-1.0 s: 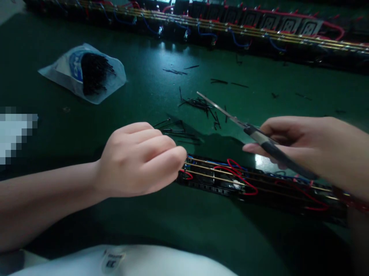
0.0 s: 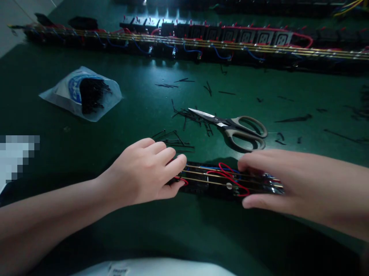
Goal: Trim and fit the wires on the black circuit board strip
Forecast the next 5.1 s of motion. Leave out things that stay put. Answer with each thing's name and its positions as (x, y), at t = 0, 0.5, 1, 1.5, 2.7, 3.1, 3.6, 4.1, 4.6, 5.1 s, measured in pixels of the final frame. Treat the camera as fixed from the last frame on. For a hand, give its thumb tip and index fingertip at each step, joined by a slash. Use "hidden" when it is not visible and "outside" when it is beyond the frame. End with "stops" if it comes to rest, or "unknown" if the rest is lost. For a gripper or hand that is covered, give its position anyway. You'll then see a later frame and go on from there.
black circuit board strip with red and blue wires: (235, 182) (200, 177) (195, 176) (204, 178) stops
left hand: (180, 172)/(178, 163) (186, 178)/(181, 158) (184, 174)/(181, 169) (173, 153)/(175, 153) (175, 149)/(172, 151) (176, 150)/(174, 153) (176, 149)/(175, 151) (176, 151)/(174, 153) (169, 143)/(171, 140) (167, 143)/(174, 139)
right hand: (235, 185)/(242, 174) (211, 188)/(215, 180) (195, 183)/(198, 173) (193, 184)/(193, 174) (196, 184)/(193, 173) stops

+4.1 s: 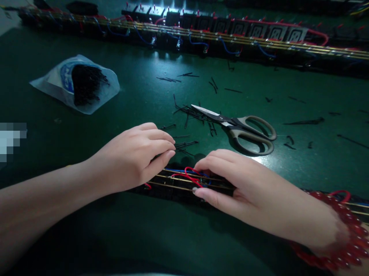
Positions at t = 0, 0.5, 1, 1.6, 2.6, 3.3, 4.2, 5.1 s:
left hand: (176, 150)/(173, 153) (168, 141)/(171, 138) (166, 141)/(174, 137) (166, 144)/(167, 144) (163, 147)/(161, 146) (163, 150)/(163, 152) (185, 184)/(183, 188) (183, 183)/(186, 182)
right hand: (195, 187)/(193, 176) (196, 187)/(193, 176) (196, 187)/(193, 176) (195, 186)/(193, 177) (195, 186)/(193, 176) (193, 185)/(192, 177) (201, 179)/(195, 184) (201, 179)/(193, 188)

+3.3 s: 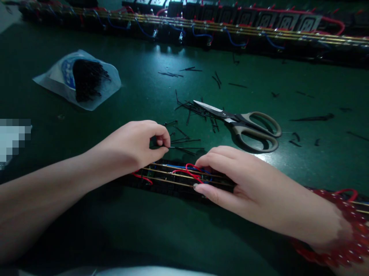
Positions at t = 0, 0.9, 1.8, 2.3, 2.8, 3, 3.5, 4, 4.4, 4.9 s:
black cable tie: (184, 149) hidden hidden (209, 160) (213, 167) (204, 168) (205, 171) (206, 171) (206, 172) (207, 181)
left hand: (165, 146)/(164, 148) (186, 180)/(184, 184) (184, 178)/(187, 178) (185, 167)/(184, 168) (184, 165)/(185, 165) (186, 167)/(187, 168) (170, 168)/(183, 165) (169, 165)/(178, 165) (174, 166)/(176, 173) (179, 172)/(184, 173)
right hand: (194, 181)/(194, 173) (202, 175)/(196, 180) (202, 175)/(194, 184) (216, 157)/(214, 161) (204, 169)/(210, 175) (203, 167)/(206, 169) (207, 167)/(210, 173) (210, 168)/(213, 175) (212, 167)/(213, 173) (212, 180)/(212, 185)

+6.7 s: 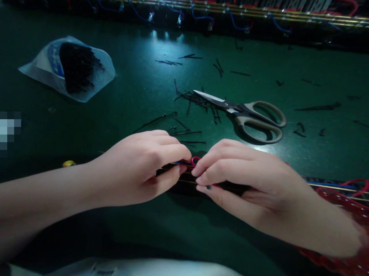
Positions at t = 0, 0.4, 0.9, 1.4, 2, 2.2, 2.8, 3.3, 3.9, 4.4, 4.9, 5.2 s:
left hand: (181, 163)/(187, 169) (183, 165)/(188, 170) (180, 158)/(187, 167) (179, 158)/(183, 166) (178, 157)/(184, 163) (177, 157)/(184, 163) (174, 156)/(185, 164) (175, 155)/(186, 165) (177, 157)/(185, 167) stops

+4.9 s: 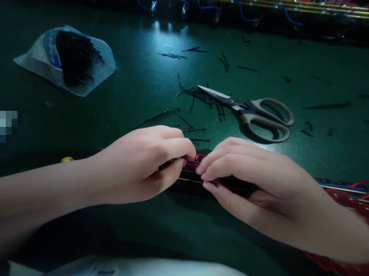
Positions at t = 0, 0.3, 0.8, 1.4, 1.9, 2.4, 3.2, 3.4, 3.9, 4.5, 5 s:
left hand: (182, 156)/(190, 166) (181, 156)/(189, 166) (182, 155)/(190, 164) (179, 155)/(190, 164) (179, 150)/(188, 160) (176, 149)/(184, 162) (181, 154)/(190, 160) (180, 155)/(189, 162) (182, 156)/(189, 168) stops

